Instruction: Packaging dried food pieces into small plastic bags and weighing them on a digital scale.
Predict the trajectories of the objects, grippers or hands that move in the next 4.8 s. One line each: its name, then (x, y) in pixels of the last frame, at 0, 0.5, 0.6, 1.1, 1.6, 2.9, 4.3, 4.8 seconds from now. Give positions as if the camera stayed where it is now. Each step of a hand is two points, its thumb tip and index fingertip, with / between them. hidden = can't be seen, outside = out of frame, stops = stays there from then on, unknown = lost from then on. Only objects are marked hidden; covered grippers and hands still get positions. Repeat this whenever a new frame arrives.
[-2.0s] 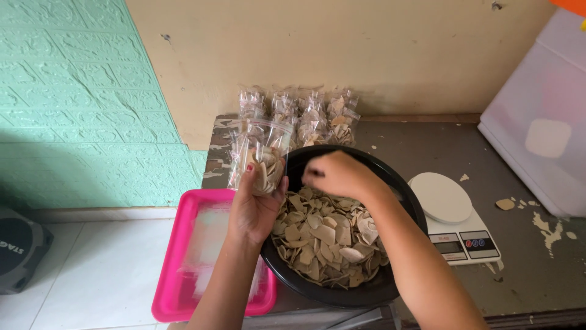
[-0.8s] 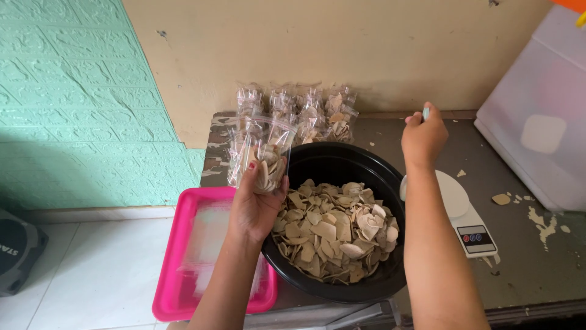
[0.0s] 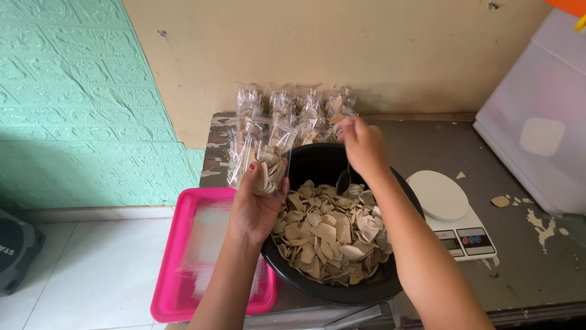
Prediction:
metal spoon: (347, 165) (322, 167) (323, 167) (320, 172) (323, 164) (322, 166) (304, 114) (314, 117)
left hand: (253, 164)/(270, 157) (252, 164)/(268, 157) (251, 164)/(268, 157) (252, 164)/(267, 157) (250, 164)/(267, 156) (232, 163)/(266, 152) (242, 159)/(274, 154) (248, 162)/(272, 151)
right hand: (344, 122)/(337, 128) (329, 142)/(321, 150) (332, 140)/(323, 149) (338, 141)/(327, 151) (352, 134)/(339, 142) (350, 136)/(338, 145) (330, 67)/(318, 81) (332, 62)/(323, 83)

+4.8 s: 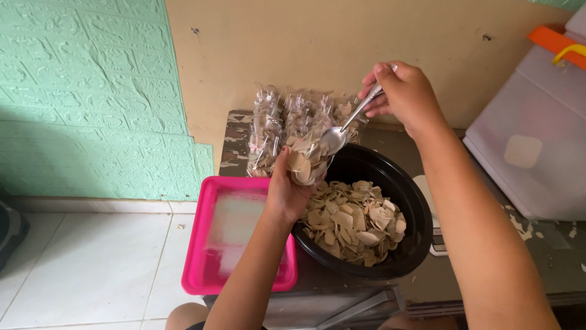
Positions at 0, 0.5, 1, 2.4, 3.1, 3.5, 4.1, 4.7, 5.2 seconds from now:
clear plastic bag of dried chips: (309, 156) (318, 159) (315, 164) (308, 155) (366, 168) (455, 185) (458, 183) (449, 192) (449, 192)
metal spoon: (355, 113) (378, 109) (362, 108) (336, 149) (415, 157) (494, 173) (507, 205) (519, 233) (487, 226)
left hand: (288, 150)/(308, 142) (297, 150)/(315, 143) (298, 151)/(317, 149) (289, 151)/(306, 151) (314, 160)/(315, 150) (304, 160)/(309, 150) (297, 157)/(306, 152) stops
right hand: (378, 67)/(367, 84) (409, 56)/(392, 73) (389, 58)/(375, 70) (332, 154)/(324, 140) (390, 160)/(390, 155) (480, 179)/(484, 180) (471, 184)/(472, 182) (504, 229)/(500, 228) (470, 220)/(470, 217)

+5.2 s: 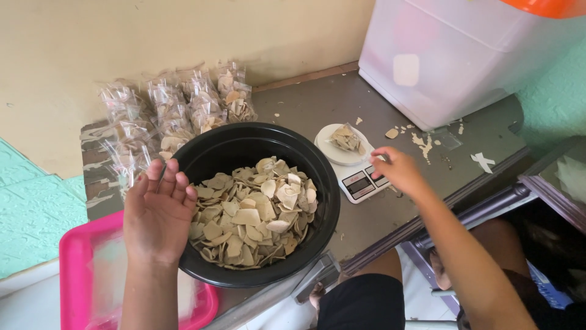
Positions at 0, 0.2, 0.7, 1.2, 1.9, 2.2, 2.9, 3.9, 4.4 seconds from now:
clear plastic bag of dried chips: (346, 138) (345, 138) (353, 127) (263, 104) (238, 111) (225, 106) stops
metal spoon: (386, 160) (362, 156) (374, 129) (315, 118) (301, 102) (294, 94) (233, 154) (225, 153) (231, 135)
clear plastic bag of dried chips: hidden hidden hidden hidden hidden hidden hidden (11, 201) (201, 138)
left hand: (142, 179)/(157, 166) (141, 181)/(156, 167) (146, 177)/(160, 167) (146, 179)/(162, 170) (144, 180)/(164, 169) (140, 179)/(155, 168) (121, 262)/(98, 254) (50, 218)/(39, 211) (193, 132)/(198, 130)
right hand: (371, 161)/(372, 156) (346, 153)/(354, 147) (361, 126)/(367, 129) (278, 106)/(277, 107) (255, 121)/(248, 109) (268, 63)/(258, 63) (219, 101)/(210, 102) (208, 113)/(199, 120) (219, 101)/(221, 115)

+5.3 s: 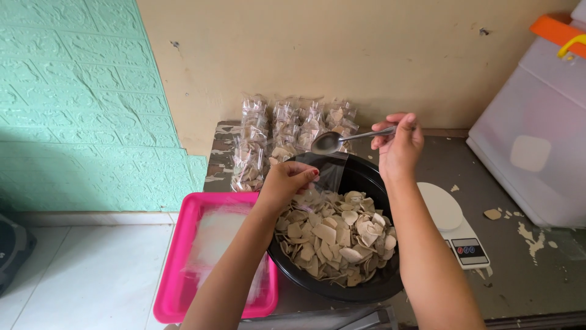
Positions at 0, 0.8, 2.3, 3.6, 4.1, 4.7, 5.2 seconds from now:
metal spoon: (355, 137) (324, 142) (319, 150) (332, 171) (329, 179) (327, 182) (325, 184)
clear plastic bag of dried chips: (318, 179) (299, 152) stops
left hand: (318, 172)/(314, 172) (270, 140)/(290, 138) stops
right hand: (415, 115)/(393, 118) (368, 122)/(353, 128) (358, 123)/(344, 134) (346, 142)/(337, 147) (350, 150)/(339, 160) (341, 158)/(331, 168) (337, 160)/(328, 170)

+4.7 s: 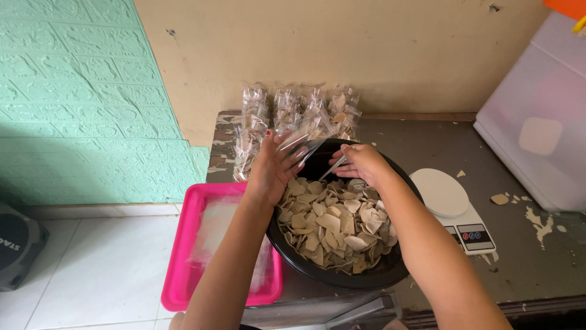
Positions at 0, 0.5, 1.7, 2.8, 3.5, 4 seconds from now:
metal spoon: (330, 170) (327, 172) (343, 155) (348, 87) (323, 160) (324, 163)
clear plastic bag of dried chips: (302, 140) (303, 139) (286, 139) (298, 145) stops
right hand: (343, 145)/(334, 156) (340, 147)/(331, 158) (365, 124)/(356, 133) (388, 31)/(372, 48) (331, 133)/(327, 140) (333, 132)/(327, 145)

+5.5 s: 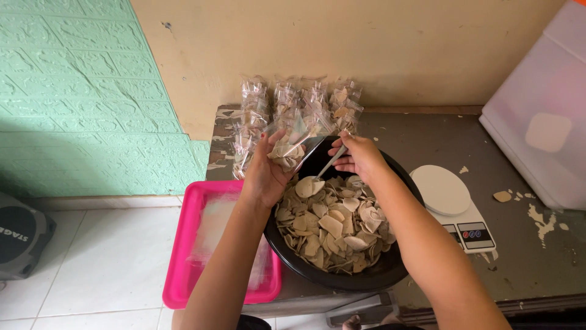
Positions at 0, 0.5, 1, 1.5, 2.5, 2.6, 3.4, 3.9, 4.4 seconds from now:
metal spoon: (327, 166) (357, 145) (322, 108) (363, 115) (309, 158) (312, 162) (312, 176) stops
clear plastic bag of dried chips: (295, 142) (300, 140) (304, 135) (298, 142) (292, 144) stops
right hand: (343, 131)/(334, 144) (379, 103)/(366, 115) (357, 55)/(344, 73) (415, 79)/(395, 86) (323, 136)/(316, 146) (326, 136)/(321, 143) (322, 145)/(317, 159) (319, 150)/(316, 163) (325, 145)/(319, 157)

